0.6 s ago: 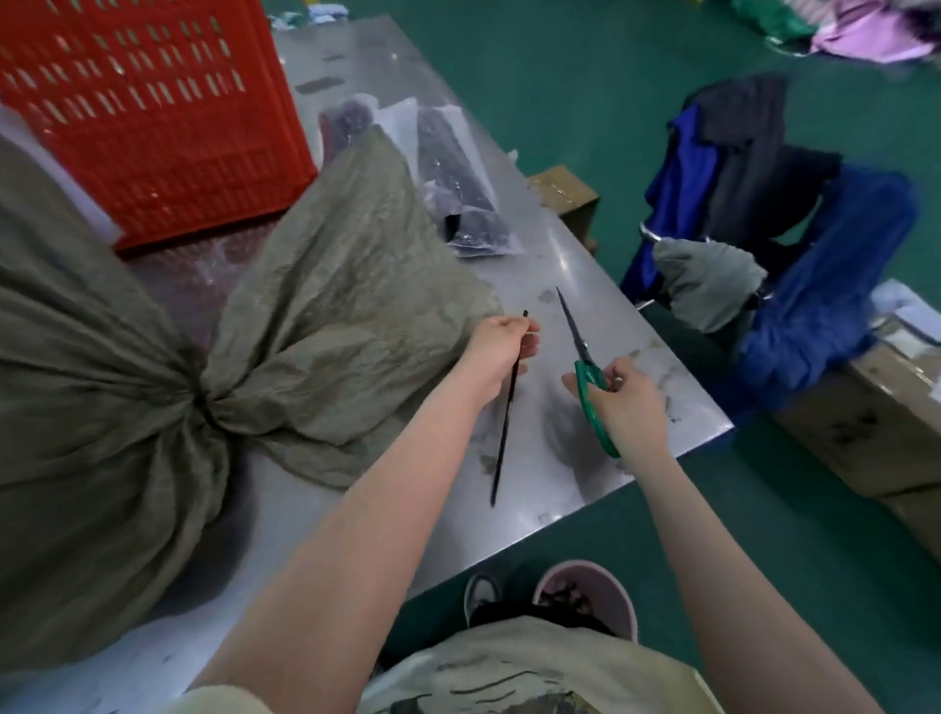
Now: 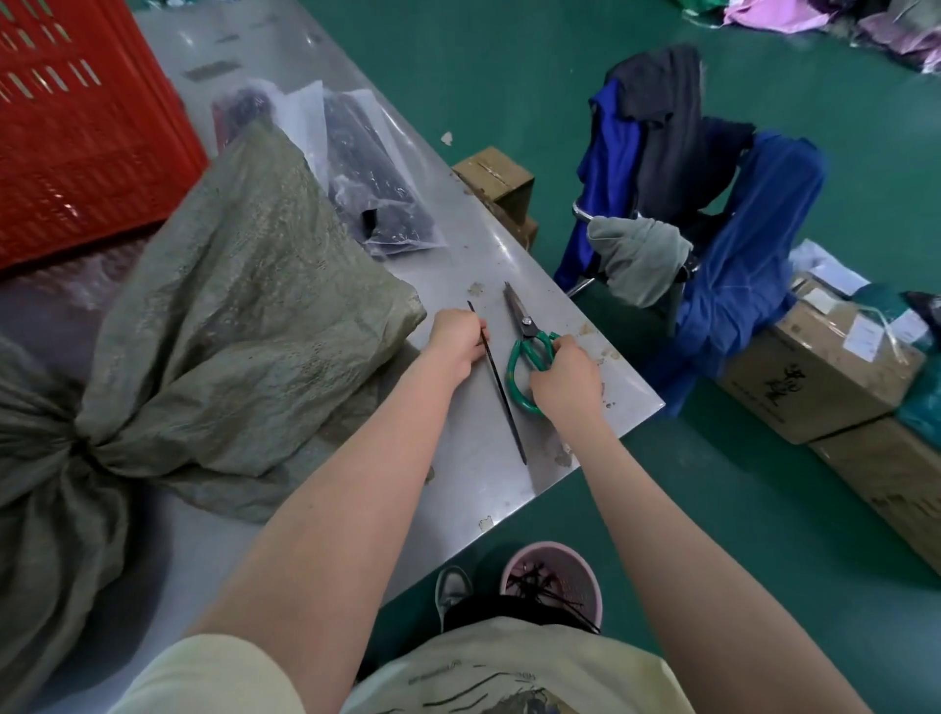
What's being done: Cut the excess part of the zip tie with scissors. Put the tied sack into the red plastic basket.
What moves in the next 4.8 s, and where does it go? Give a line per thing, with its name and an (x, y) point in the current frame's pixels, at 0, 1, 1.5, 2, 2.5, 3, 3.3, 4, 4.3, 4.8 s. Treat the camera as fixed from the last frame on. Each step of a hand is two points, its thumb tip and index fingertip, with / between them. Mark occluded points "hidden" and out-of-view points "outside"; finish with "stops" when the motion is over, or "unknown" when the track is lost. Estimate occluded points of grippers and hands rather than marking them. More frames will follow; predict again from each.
green-handled scissors: (528, 350) (458, 381) (458, 381) (458, 381) hidden hidden hidden hidden hidden hidden
black zip tie strip: (498, 383) (306, 450) (306, 450) (306, 450) hidden hidden hidden hidden hidden hidden
olive woven sack with white label: (37, 456) outside outside outside outside outside outside outside outside hidden
left hand: (465, 330)/(480, 319) (108, 408)/(110, 363) outside outside unknown
right hand: (544, 373)/(550, 350) (182, 521)/(145, 550) outside/(35, 450) outside outside unknown

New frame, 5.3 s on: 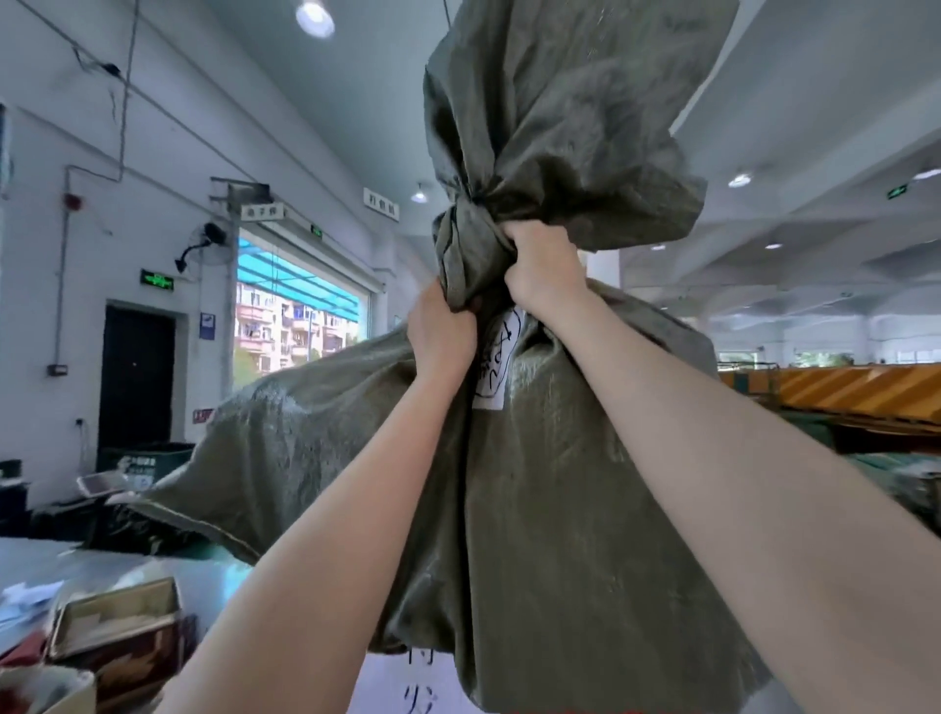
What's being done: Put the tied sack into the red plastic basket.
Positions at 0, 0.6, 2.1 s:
olive woven sack with white label: (507, 442) (530, 434) (536, 561)
left hand: (465, 304)/(463, 292) (492, 349)/(487, 337) (503, 528)/(489, 511)
right hand: (525, 261)/(498, 247) (543, 316)/(513, 296) (534, 509)/(523, 505)

